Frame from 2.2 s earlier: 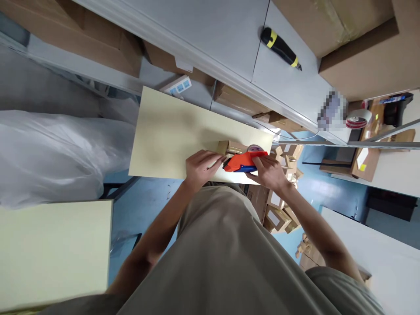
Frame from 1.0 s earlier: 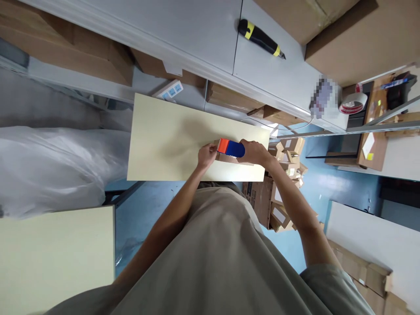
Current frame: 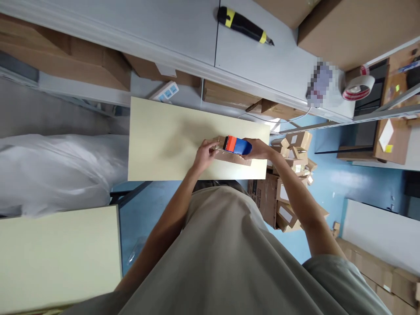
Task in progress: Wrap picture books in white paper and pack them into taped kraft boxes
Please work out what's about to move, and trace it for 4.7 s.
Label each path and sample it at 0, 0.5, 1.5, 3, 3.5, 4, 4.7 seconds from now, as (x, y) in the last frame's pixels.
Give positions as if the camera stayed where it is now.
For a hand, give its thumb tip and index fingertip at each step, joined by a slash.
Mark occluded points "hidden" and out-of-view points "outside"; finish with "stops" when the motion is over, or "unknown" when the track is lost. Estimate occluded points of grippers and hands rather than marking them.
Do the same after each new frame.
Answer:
orange and blue tape dispenser: (238, 146) (242, 140) (245, 139) (247, 140) (248, 137) (246, 139) (248, 141)
small kraft box: (232, 157) (243, 154) (257, 156) (256, 161) (259, 161) (255, 160) (259, 160)
left hand: (216, 150)/(220, 144) (216, 149)/(220, 140) (241, 157)/(234, 140) (243, 150)/(238, 146) (246, 148)/(242, 141) (243, 153)/(238, 146) (244, 149)/(237, 148)
right hand: (245, 157)/(239, 144) (245, 151)/(243, 144) (246, 145)/(249, 144) (248, 150)/(250, 145) (250, 146)/(251, 141) (247, 150)/(247, 143) (257, 143)/(246, 140)

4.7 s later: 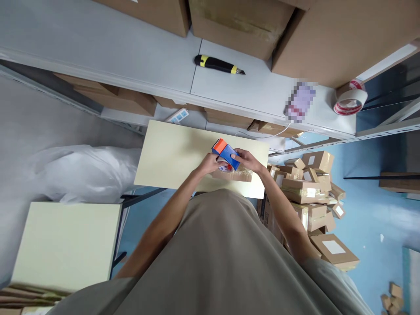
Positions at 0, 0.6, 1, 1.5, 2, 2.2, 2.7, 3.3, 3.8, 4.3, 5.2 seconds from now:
orange and blue tape dispenser: (226, 155) (229, 161) (224, 161) (238, 155) (233, 164) (227, 166) (239, 156) (242, 160) (234, 160) (227, 157) hidden
small kraft box: (233, 174) (233, 176) (231, 178) (234, 173) (233, 176) (233, 178) (239, 174) (242, 176) (239, 175) (235, 174) (223, 172)
left hand: (228, 164)/(223, 162) (226, 174)/(223, 166) (224, 179)/(223, 164) (224, 175)/(223, 155) (227, 177)/(226, 163) (228, 176)/(226, 165) (226, 172)/(225, 161) (229, 180)/(234, 156) (227, 179)/(231, 161) (222, 177)/(224, 160) (212, 177)/(214, 158)
right hand: (230, 157)/(228, 155) (228, 170)/(229, 155) (227, 172)/(229, 160) (236, 161)/(240, 159) (234, 176)/(235, 164) (237, 170)/(232, 160) (238, 164)/(242, 155) (241, 169)/(246, 160) (233, 170)/(241, 164) (228, 170)/(234, 161) unknown

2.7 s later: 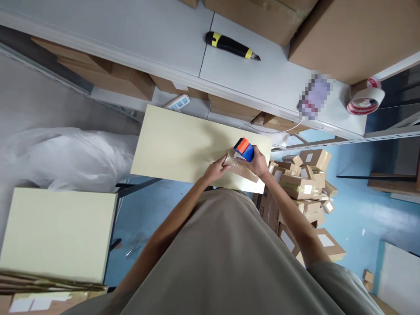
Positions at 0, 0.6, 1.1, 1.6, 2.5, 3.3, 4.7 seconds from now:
orange and blue tape dispenser: (244, 151) (248, 154) (239, 154) (232, 151) hidden (222, 158) (227, 150)
small kraft box: (241, 169) (245, 171) (242, 170) (238, 168) (226, 166) (226, 170) (229, 161)
left hand: (229, 166)/(228, 155) (232, 174)/(238, 150) (229, 172)/(234, 154) (224, 171)/(227, 153) (214, 170)/(217, 150) (213, 171)/(218, 156) (223, 171)/(210, 147)
right hand: (242, 159)/(247, 149) (246, 164)/(251, 155) (238, 165)/(246, 158) (233, 164)/(239, 155) unknown

